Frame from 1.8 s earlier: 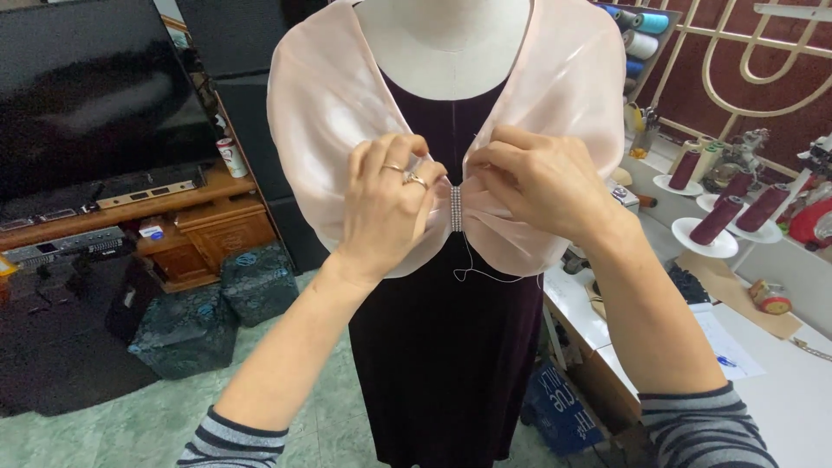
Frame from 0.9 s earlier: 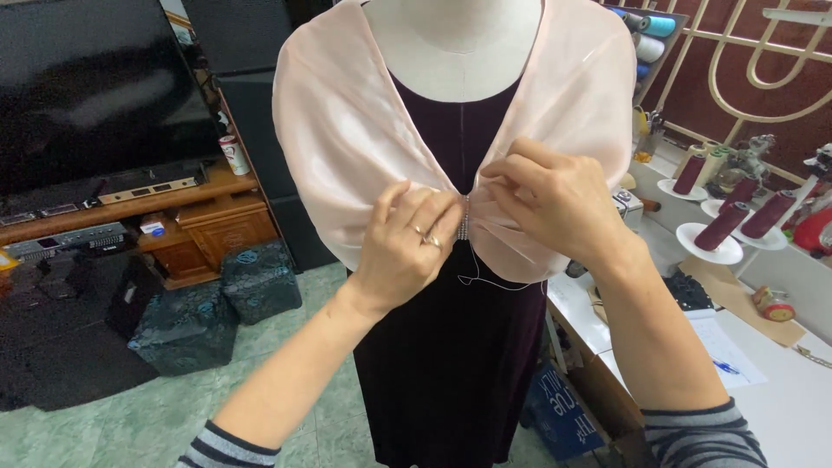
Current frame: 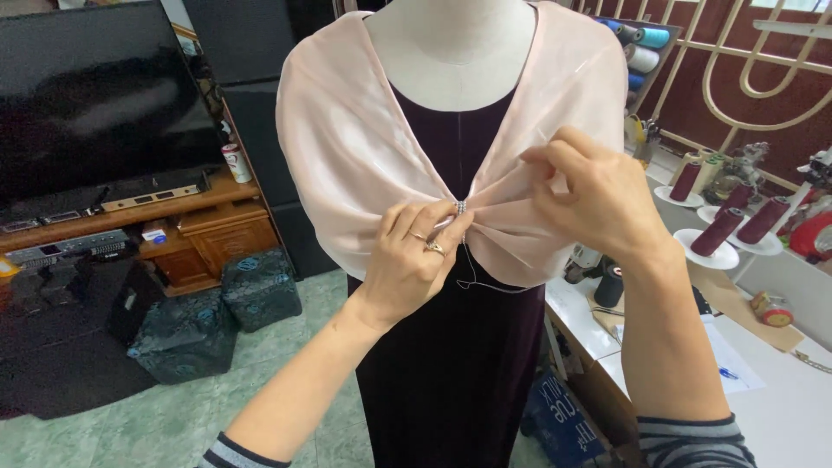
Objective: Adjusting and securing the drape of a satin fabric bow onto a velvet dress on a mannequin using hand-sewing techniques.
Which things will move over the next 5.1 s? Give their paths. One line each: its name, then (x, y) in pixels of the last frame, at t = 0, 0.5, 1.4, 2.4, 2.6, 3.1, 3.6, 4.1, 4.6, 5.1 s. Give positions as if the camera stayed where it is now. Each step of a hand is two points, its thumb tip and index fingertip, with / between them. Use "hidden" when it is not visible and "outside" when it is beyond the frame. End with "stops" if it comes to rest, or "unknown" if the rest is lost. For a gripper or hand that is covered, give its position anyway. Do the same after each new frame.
needle with white thread: (494, 287) (500, 279) (498, 283) (496, 287) (495, 287) (504, 320) (510, 328) (500, 346) (420, 380) (455, 458)
left hand: (455, 235)/(471, 211) (446, 223)/(476, 201) (443, 227)/(463, 208) (448, 219)/(464, 211) (449, 220)/(467, 211) (459, 251)/(470, 229) (446, 268)/(458, 252) (257, 236)/(264, 225) outside (369, 427)/(375, 429)
right hand: (535, 178)/(532, 165) (537, 176)/(537, 172) (515, 186)/(511, 180) (500, 215)/(494, 210) (501, 215)/(496, 211) (535, 231)/(514, 211) (611, 254)/(604, 205) (612, 309)/(606, 275) outside/(337, 437) outside

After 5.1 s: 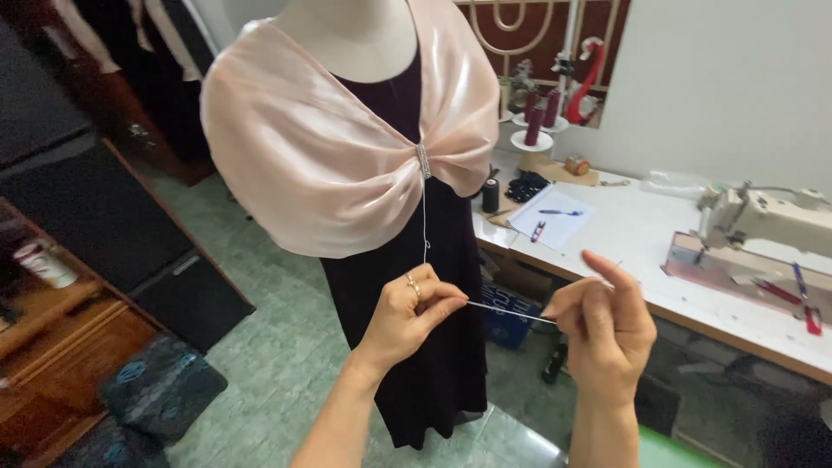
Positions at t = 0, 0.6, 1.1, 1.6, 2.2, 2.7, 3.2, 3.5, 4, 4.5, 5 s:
needle with white thread: (501, 309) (509, 275) (541, 306) (457, 282) (455, 225) (453, 224) (441, 239) stops
left hand: (461, 301)/(464, 301) (457, 255)/(456, 255) (486, 268)/(492, 245) (521, 318)/(528, 311) (355, 350)/(365, 345) (338, 370)/(349, 367) (492, 391)/(499, 395) outside outside outside outside
right hand: (594, 290)/(587, 256) (715, 280)/(708, 284) (677, 306)/(672, 298) (564, 304)/(557, 297) (466, 96)/(463, 113) (461, 127)/(452, 126) outside outside outside outside outside

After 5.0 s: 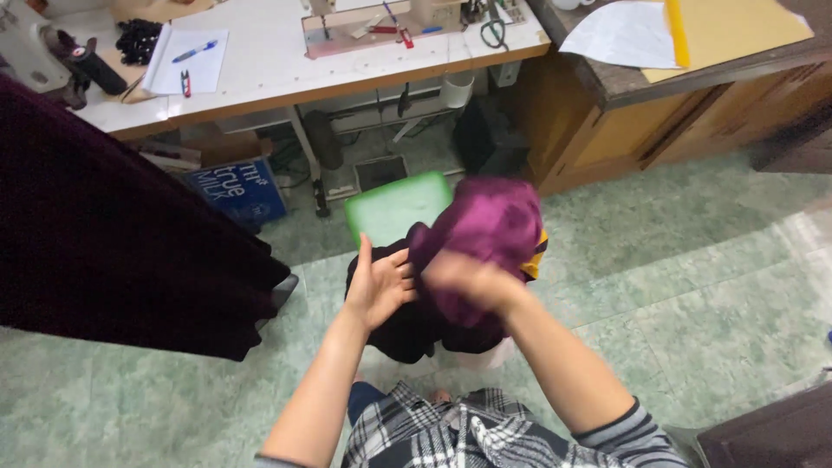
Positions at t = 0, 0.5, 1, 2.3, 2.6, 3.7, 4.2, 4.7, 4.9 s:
purple velvet dress with pink bow: (462, 260) (386, 280) (346, 185) (419, 235) (423, 191) (454, 230) (467, 225) (479, 223) (496, 213)
left hand: (364, 239)/(420, 251) (362, 261)/(358, 272) (338, 249)/(335, 261) (388, 180)/(396, 172) (368, 151)/(377, 144) (315, 200)/(325, 190) (397, 176)/(399, 165) (445, 150)/(452, 149) (492, 160)/(501, 156)
right hand: (457, 294)/(428, 286) (427, 376)/(402, 355) (396, 344)/(386, 300) (429, 242)/(402, 252) (494, 91)/(463, 115) (463, 192)/(441, 164) (466, 183)/(460, 157) (500, 151)/(488, 146) (497, 108)/(467, 138)

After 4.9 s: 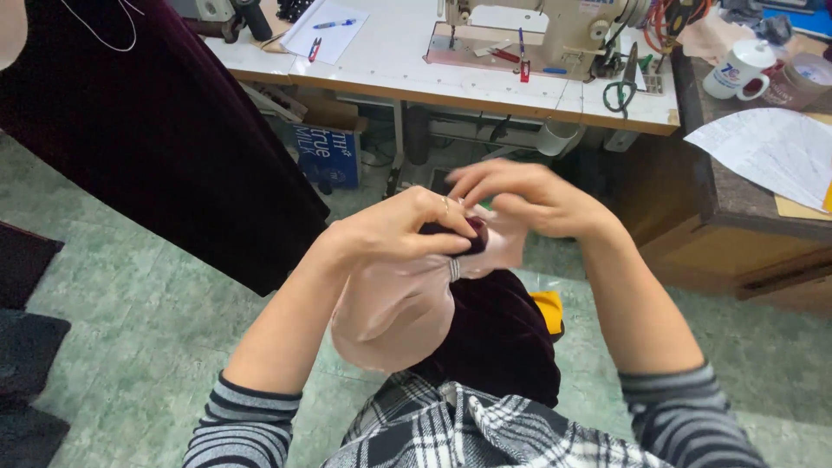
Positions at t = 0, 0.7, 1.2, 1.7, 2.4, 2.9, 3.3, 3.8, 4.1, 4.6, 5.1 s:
purple velvet dress with pink bow: (449, 299) (433, 360) outside outside (420, 424) (450, 349) (450, 352) (455, 348) (456, 341) (464, 279) (459, 283)
left hand: (469, 246)/(483, 246) (377, 272)/(361, 265) outside/(93, 407) outside (273, 266)/(256, 272) (395, 229)/(387, 239) (387, 217)/(399, 242) (387, 325)/(386, 297) (380, 294)/(385, 278) (404, 183)/(378, 166) (374, 205)/(369, 177)
right hand: (490, 199)/(462, 212) (500, 231)/(539, 234) (472, 450)/(496, 393) outside (625, 280)/(610, 235) (567, 264)/(547, 233) (529, 270)/(522, 260) (530, 250)/(527, 240) (541, 241)/(539, 228) (598, 162)/(598, 152) (564, 189)/(558, 179)

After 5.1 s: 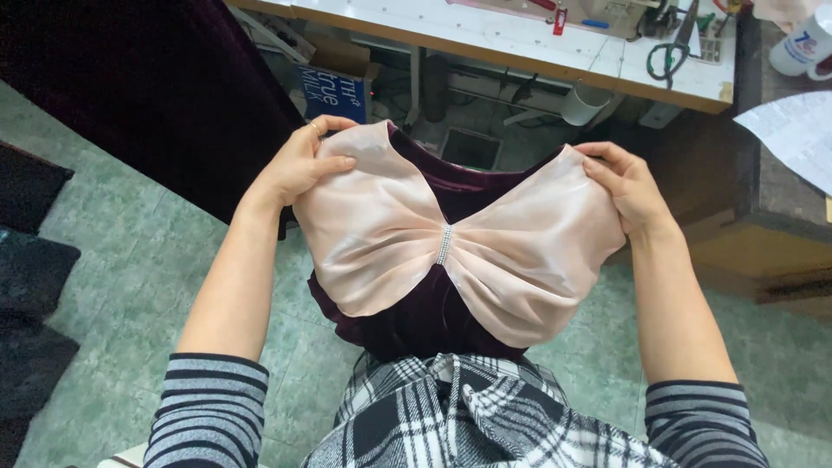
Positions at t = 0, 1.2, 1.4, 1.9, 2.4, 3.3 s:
purple velvet dress with pink bow: (446, 260) (426, 254) (431, 273) (434, 282) (427, 276) (470, 323)
left hand: (356, 162)/(356, 129) (328, 190)/(337, 174) (409, 210)/(421, 182) (429, 277)/(433, 231) (422, 293)/(412, 258) (384, 353)/(391, 320)
right hand: (583, 164)/(577, 151) (515, 144)/(500, 136) (502, 137)/(492, 126) (489, 192)/(493, 194) (424, 211)/(426, 219) (557, 205)/(569, 208)

